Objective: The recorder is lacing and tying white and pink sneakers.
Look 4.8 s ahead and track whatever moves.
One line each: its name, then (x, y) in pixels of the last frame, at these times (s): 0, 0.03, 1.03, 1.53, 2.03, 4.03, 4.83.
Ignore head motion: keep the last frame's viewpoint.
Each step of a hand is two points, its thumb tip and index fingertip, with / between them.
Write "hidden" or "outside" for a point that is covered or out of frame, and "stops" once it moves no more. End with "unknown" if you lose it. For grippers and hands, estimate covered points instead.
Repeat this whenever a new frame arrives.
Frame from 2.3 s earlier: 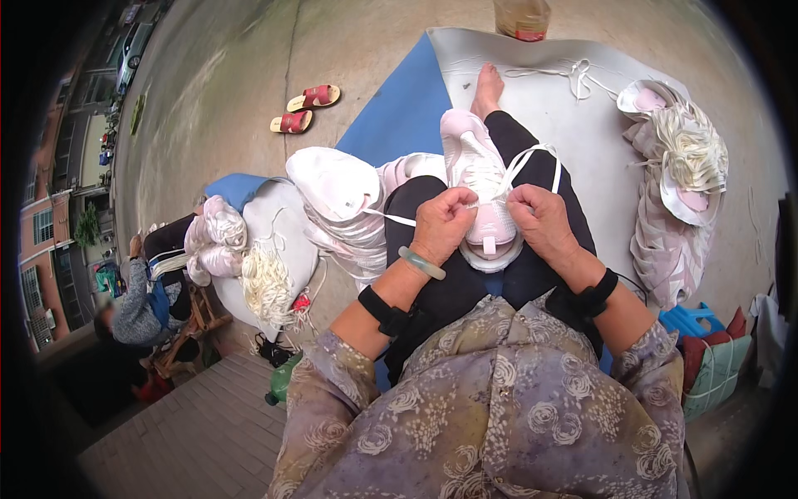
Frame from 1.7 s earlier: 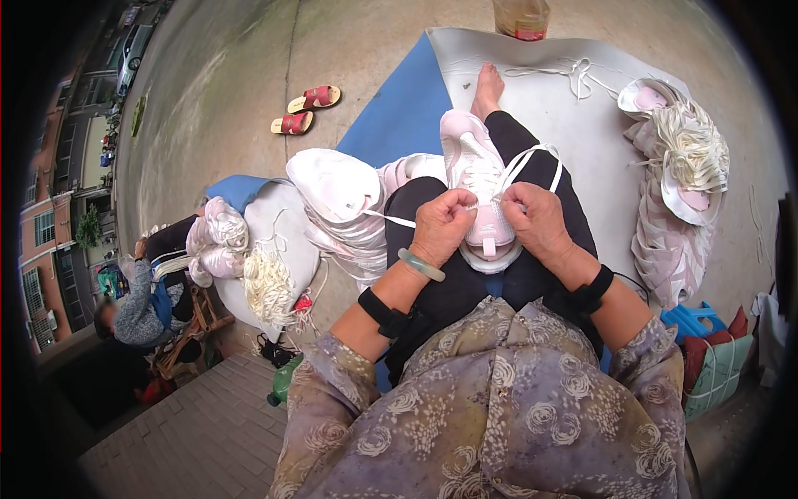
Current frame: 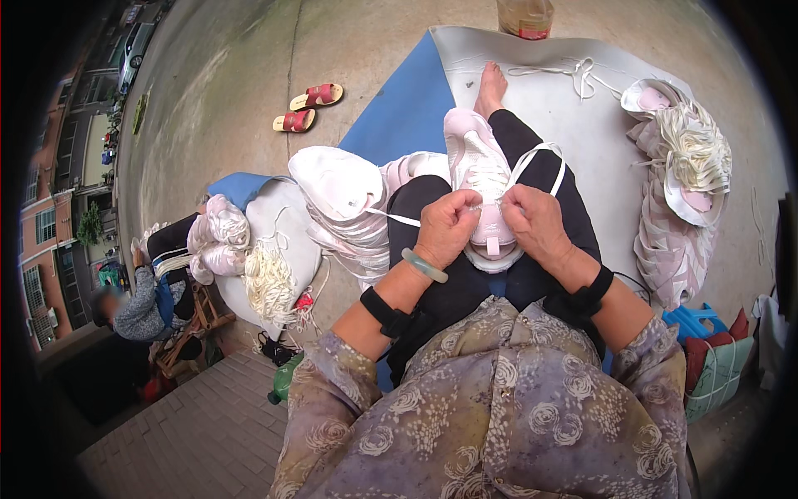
left hand: (472, 215)/(477, 202) (472, 215)/(477, 201) (481, 212)/(481, 203) (484, 205)/(483, 202) (353, 210)/(358, 221) (311, 222)/(314, 218) (393, 225)/(389, 205)
right hand: (508, 204)/(512, 206) (507, 204)/(511, 205) (497, 203)/(499, 203) (501, 199)/(502, 198) (551, 171)/(551, 166) (566, 211)/(564, 212) (540, 206)/(541, 201)

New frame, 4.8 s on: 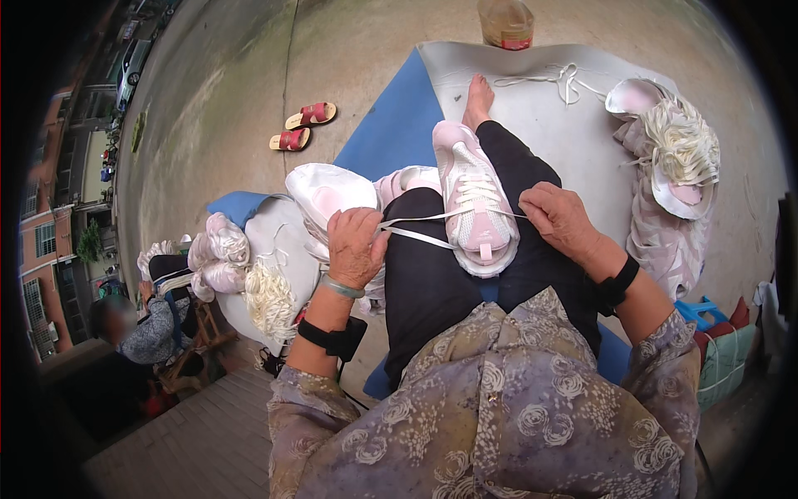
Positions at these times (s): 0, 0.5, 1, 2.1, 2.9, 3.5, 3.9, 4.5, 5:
left hand: (386, 236)/(381, 216) (459, 237)/(454, 203) (458, 238)/(458, 203) (392, 218)/(392, 217) (316, 250)/(318, 247) (327, 249)/(336, 274) (440, 206)/(443, 227) (415, 197)/(429, 219) (435, 205)/(436, 212)
right hand: (525, 210)/(526, 205) (496, 208)/(495, 202) (500, 184)/(497, 177) (521, 144)/(522, 146) (658, 227)/(662, 233) (628, 228)/(624, 233) (511, 214)/(513, 217) (512, 201)/(512, 202) (507, 212)/(512, 210)

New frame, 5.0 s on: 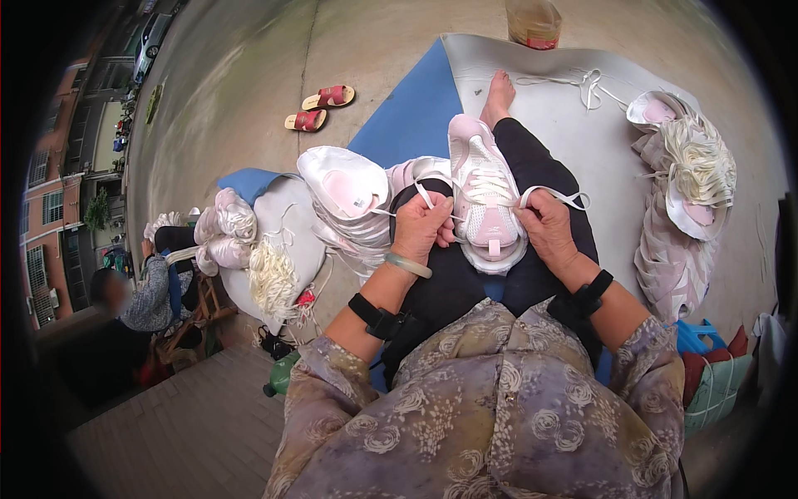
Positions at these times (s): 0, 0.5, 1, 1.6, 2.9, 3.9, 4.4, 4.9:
white and pink sneaker upper: (486, 193) (485, 194) (486, 195) (484, 194) (486, 184) (484, 193) (481, 193) (483, 177)
white shoelace: (489, 193) (489, 191) (490, 192) (487, 191) (496, 187) (493, 200) (490, 202) (519, 192)
left hand: (446, 198)/(446, 205) (454, 193)/(447, 195) (457, 196)/(449, 198) (467, 217)/(438, 205) (451, 206)/(456, 197) (454, 215)/(450, 197) (464, 213)/(459, 191) (502, 217)/(500, 210)
right hand: (518, 211)/(523, 210) (520, 209)/(525, 209) (519, 209)/(526, 209) (512, 206)/(518, 209) (469, 210)/(470, 202) (618, 299)/(623, 293) (516, 248)/(521, 218) (517, 231)/(521, 209)

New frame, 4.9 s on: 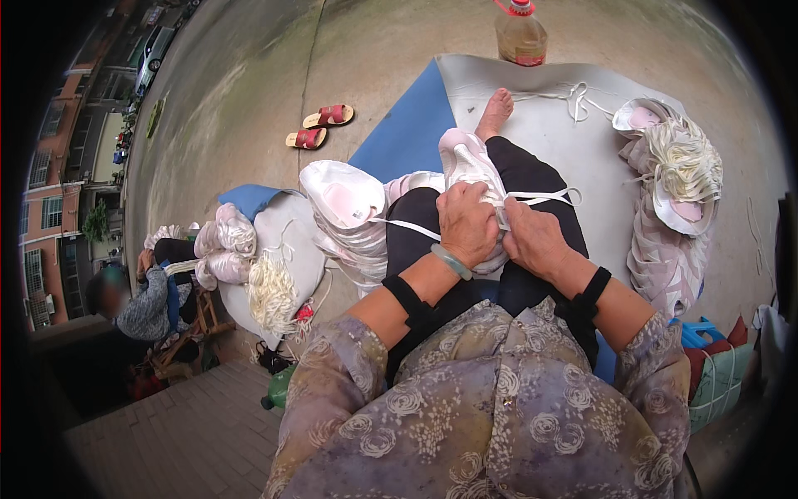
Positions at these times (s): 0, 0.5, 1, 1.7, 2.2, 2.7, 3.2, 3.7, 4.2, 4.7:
white and pink sneaker upper: (475, 183) (478, 184) (481, 181) (478, 201) stops
white shoelace: (509, 196) (503, 196) (514, 203) (479, 213) (478, 211) (481, 211) (480, 212) (481, 211) stops
left hand: (494, 220)/(492, 214) (492, 218)/(491, 203) (500, 217)/(498, 212) (322, 266)/(320, 266) (302, 237)/(321, 242) (308, 232)/(319, 242) (350, 241)/(350, 241) (332, 259)/(334, 261) (338, 252)/(336, 247) (384, 216)/(381, 238)
right hand: (508, 234)/(511, 212) (501, 216)/(508, 207) (514, 232)/(511, 211) (514, 233)/(515, 202) (518, 195)/(513, 198) (523, 188)/(518, 200) (574, 251)/(579, 253) (580, 250)/(584, 251) (620, 251)/(621, 248) (596, 211)/(598, 229)

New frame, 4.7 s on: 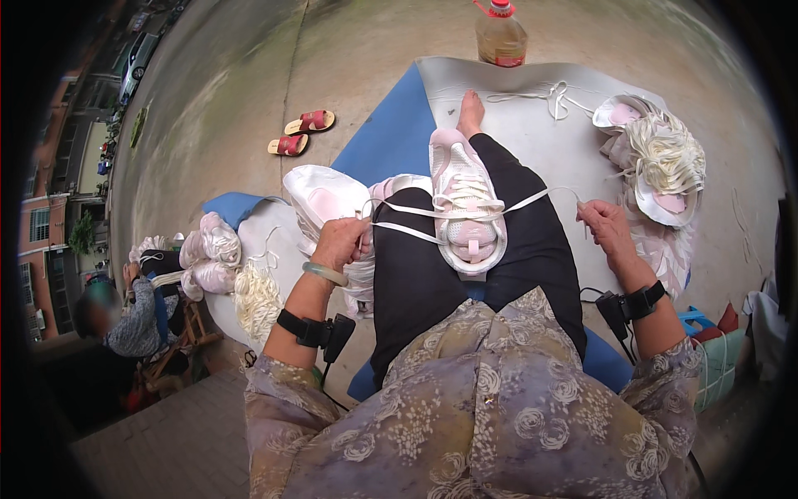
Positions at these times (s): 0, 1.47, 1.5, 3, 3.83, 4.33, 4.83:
left hand: (368, 219)/(366, 241) (423, 224)/(423, 225) (423, 223)/(422, 224) (440, 212)/(440, 214) (439, 211)/(436, 217) (434, 205)/(439, 214) (433, 214)/(435, 223)
right hand: (580, 206)/(583, 223) (504, 224)/(505, 220) (503, 225)/(502, 222) (459, 231)/(456, 241) (450, 223)/(445, 224) (464, 235)/(469, 235) (545, 278)/(551, 277)

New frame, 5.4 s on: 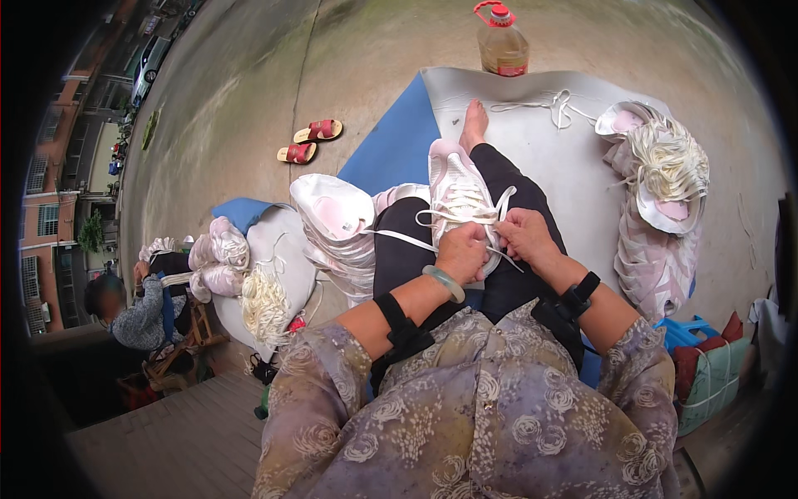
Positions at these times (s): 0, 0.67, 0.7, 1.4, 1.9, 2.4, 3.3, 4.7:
white and pink sneaker upper: (463, 208) (461, 208) (461, 208) (466, 209) (463, 209) (464, 212) (452, 206) (411, 241)
white shoelace: (465, 211) (463, 213) (463, 213) (469, 220) (467, 219) (465, 211) (453, 204) (473, 191)
white and pink sneaker upper: (332, 206) (332, 206) (332, 206) (336, 206) (334, 202) (378, 205) (366, 215) (434, 215)
left hand: (482, 245)/(489, 239) (475, 244)/(477, 252) (472, 247)/(474, 255) (334, 235)/(328, 239) (319, 230)/(318, 241) (317, 229)/(322, 241) (360, 255)/(331, 226) (359, 189)/(352, 200)
right hand: (496, 224)/(503, 235) (484, 238)/(496, 237) (483, 239)/(496, 238) (509, 218)/(508, 224) (500, 230)/(503, 222) (486, 216)/(495, 214) (482, 219)/(492, 216) (464, 254)/(454, 238)

